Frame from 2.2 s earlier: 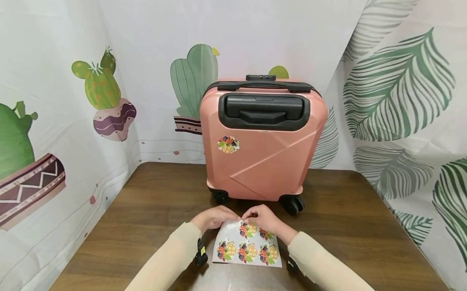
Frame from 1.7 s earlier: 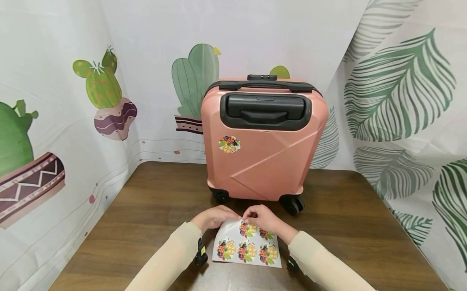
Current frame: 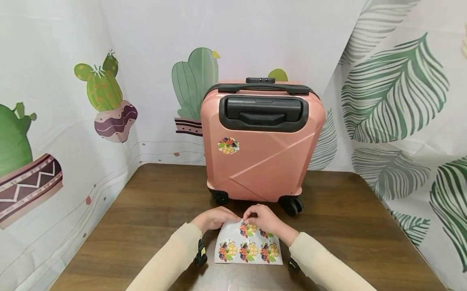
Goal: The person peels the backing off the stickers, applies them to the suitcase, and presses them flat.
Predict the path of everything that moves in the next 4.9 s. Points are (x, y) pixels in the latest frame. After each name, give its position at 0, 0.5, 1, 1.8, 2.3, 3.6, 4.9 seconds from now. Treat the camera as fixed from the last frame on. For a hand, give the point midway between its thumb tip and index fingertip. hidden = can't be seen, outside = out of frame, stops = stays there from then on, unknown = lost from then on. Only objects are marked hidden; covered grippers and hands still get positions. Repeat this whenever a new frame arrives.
colorful fruit sticker: (248, 230) (249, 230) (248, 231) (249, 231) (250, 231) (259, 230) (270, 227)
right hand: (245, 222) (246, 222) (248, 223) (252, 226) (254, 226) (264, 224) (276, 220)

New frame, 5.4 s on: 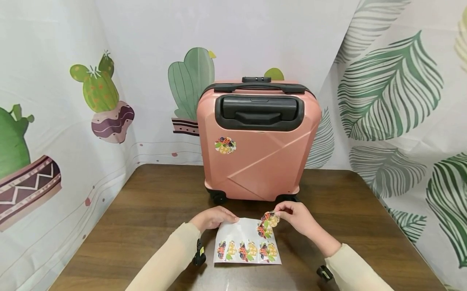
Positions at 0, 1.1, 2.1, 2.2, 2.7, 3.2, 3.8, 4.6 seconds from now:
colorful fruit sticker: (270, 220) (260, 193) (259, 169) (258, 168) (257, 159) (259, 155) (258, 150) (257, 147)
right hand: (277, 214) (269, 189) (270, 168) (270, 166) (269, 158) (270, 153) (269, 149) (268, 146)

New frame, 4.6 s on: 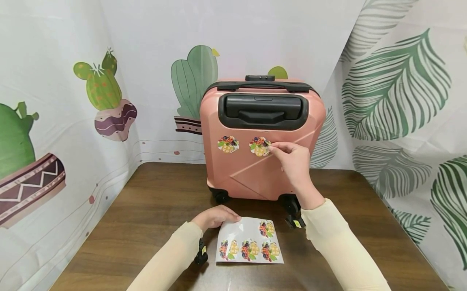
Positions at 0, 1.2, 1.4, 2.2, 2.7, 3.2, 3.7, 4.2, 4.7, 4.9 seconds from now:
right hand: (271, 145) (269, 145) (269, 145) (265, 146) (261, 151) (261, 167) (268, 186) (268, 196) (269, 202) (269, 206)

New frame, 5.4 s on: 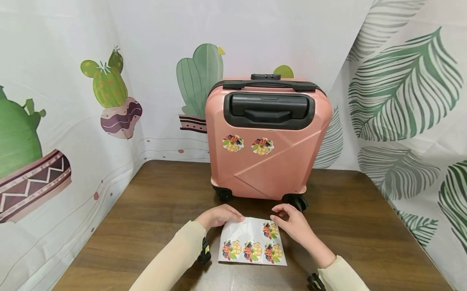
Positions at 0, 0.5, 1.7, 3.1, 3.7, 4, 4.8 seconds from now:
left hand: (245, 222) (245, 223) (245, 223) (259, 226) stops
right hand: (274, 215) (274, 220) (277, 225) (271, 229) (271, 229) (270, 228) (261, 227)

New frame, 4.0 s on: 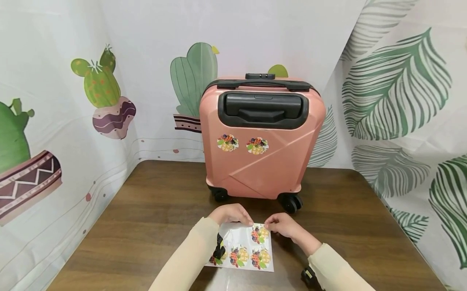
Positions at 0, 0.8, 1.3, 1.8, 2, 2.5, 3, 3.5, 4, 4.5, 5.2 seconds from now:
right hand: (265, 227) (256, 226) (255, 226) (255, 224) (255, 225) (256, 226) stops

